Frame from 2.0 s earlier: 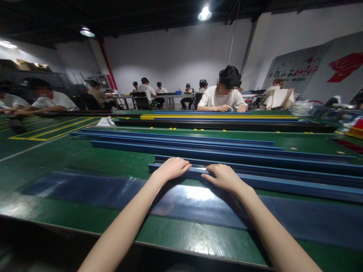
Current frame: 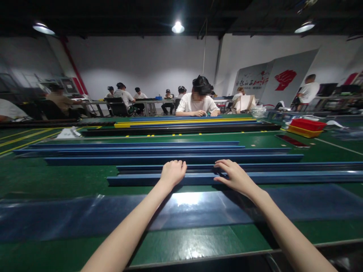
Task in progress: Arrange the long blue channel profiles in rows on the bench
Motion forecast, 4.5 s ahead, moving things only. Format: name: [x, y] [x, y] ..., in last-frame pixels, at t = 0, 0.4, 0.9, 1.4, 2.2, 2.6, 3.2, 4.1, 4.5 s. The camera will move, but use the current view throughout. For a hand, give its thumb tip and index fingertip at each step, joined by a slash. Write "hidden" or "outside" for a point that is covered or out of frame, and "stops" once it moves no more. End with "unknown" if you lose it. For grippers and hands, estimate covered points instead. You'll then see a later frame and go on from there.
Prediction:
long blue channel profile: [241, 174] [233, 174] [222, 172] [218, 172] [212, 170] [208, 171] [190, 172] [183, 167] [182, 164]
left hand: [185, 162]/[181, 168] [171, 163]/[169, 169] [182, 159]/[181, 164] [182, 162]/[180, 165] [181, 163]/[180, 164] [181, 163]/[180, 164] [168, 165]/[169, 164] [155, 159]/[156, 156] [157, 156]/[157, 155]
right hand: [215, 178]/[213, 169] [209, 178]/[209, 164] [193, 177]/[196, 164] [198, 175]/[198, 163] [195, 173]/[199, 163] [193, 173]/[195, 162] [204, 173]/[206, 162] [189, 169]/[194, 153] [189, 165]/[194, 155]

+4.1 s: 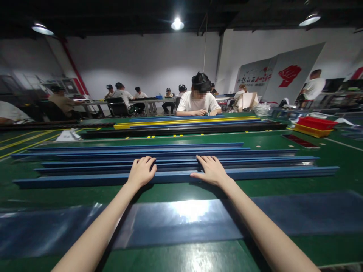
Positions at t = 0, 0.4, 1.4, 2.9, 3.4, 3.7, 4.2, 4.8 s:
long blue channel profile: [184, 172] [183, 168] [179, 154] [180, 158] stops
long blue channel profile: [141, 150] [141, 150] [141, 150] [148, 150] [168, 139] [166, 141] [148, 171] [131, 181]
left hand: [155, 164]/[156, 160] [157, 161]/[157, 159] [155, 151]/[156, 151] [173, 149]/[172, 141] [168, 135]/[166, 126] [161, 140]/[160, 129] [155, 175]/[156, 159] [159, 190]/[161, 171]
right hand: [191, 175]/[196, 157] [191, 169]/[196, 158] [184, 155]/[191, 148] [196, 147]/[196, 139] [196, 130]/[198, 119] [194, 133]/[197, 120] [198, 171]/[201, 153] [199, 189]/[199, 169]

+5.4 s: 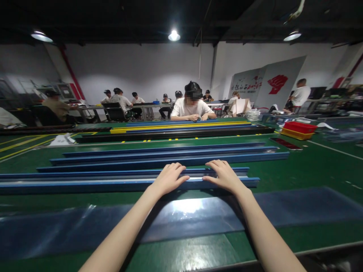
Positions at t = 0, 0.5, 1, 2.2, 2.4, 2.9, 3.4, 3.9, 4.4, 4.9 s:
long blue channel profile: [122, 182] [122, 182] [116, 179] [107, 179] [108, 181] [109, 181] stops
left hand: [188, 177]/[186, 170] [201, 173]/[194, 172] [185, 170]/[182, 170] [183, 170]/[181, 168] [183, 171]/[181, 168] [183, 171]/[181, 169] [183, 172]/[180, 170] [183, 172]/[181, 169] [183, 172]/[181, 169] [189, 176]/[187, 179]
right hand: [203, 178]/[205, 167] [209, 169]/[210, 170] [212, 167]/[212, 166] [204, 180]/[206, 167] [207, 180]/[206, 166] [212, 179]/[209, 165] [212, 181]/[212, 167] stops

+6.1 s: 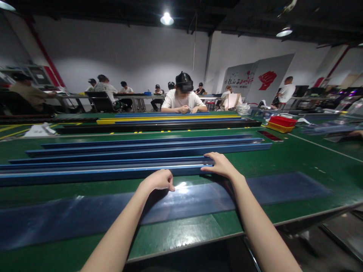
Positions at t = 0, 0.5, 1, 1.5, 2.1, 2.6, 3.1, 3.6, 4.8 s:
clear plastic film strip: [151, 206] [152, 197] [145, 184] [141, 175] [137, 167] [129, 167] [120, 168] [113, 169] [109, 170]
left hand: [172, 191]/[170, 190] [175, 178]/[174, 181] [176, 162]/[176, 164] [173, 161]/[178, 158] [180, 167]/[187, 162] [186, 174]/[187, 162] [186, 174]/[186, 162] [185, 172]/[184, 161] [181, 165]/[177, 163]
right hand: [202, 169]/[203, 157] [202, 166]/[203, 157] [199, 156]/[198, 157] [200, 157]/[202, 161] [213, 150]/[211, 151] [208, 151]/[208, 151] [195, 161]/[193, 156] [204, 157]/[202, 155] [209, 154]/[208, 156]

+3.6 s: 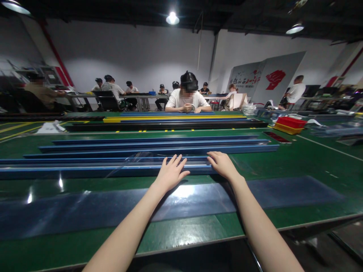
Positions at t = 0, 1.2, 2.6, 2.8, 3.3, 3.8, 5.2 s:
left hand: [188, 172]/[187, 160] [185, 165]/[181, 163] [186, 165]/[179, 164] [188, 167]/[182, 162] [190, 171]/[188, 161] [185, 164]/[179, 160] [186, 165]/[181, 161]
right hand: [208, 158]/[205, 155] [213, 154]/[212, 156] [217, 158]/[213, 158] [212, 159]/[208, 159] [208, 160]/[203, 159] [214, 158]/[211, 159] [209, 159]/[206, 159]

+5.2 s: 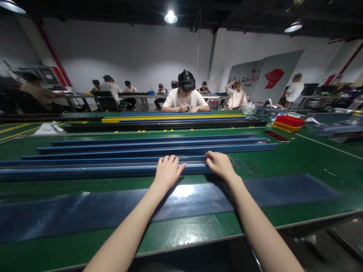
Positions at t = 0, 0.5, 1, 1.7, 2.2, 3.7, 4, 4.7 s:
long blue channel profile: [104, 168] [104, 169] [104, 168] [104, 168] [104, 168] [118, 169] stops
clear plastic film strip: [113, 167] [113, 168] [114, 167] [114, 167] [113, 168] [124, 168] stops
left hand: [185, 164]/[180, 160] [187, 167]/[184, 160] [183, 162]/[177, 161] [187, 166]/[183, 161] [185, 164]/[179, 162] [210, 169]/[208, 167] [210, 169]/[209, 166] [208, 171]/[210, 164]
right hand: [208, 159]/[205, 158] [204, 159]/[201, 159] [208, 157]/[206, 159] [202, 158]/[202, 161] [205, 156]/[204, 160] [236, 168]/[234, 171] [235, 169]/[232, 171] [233, 160]/[229, 160]

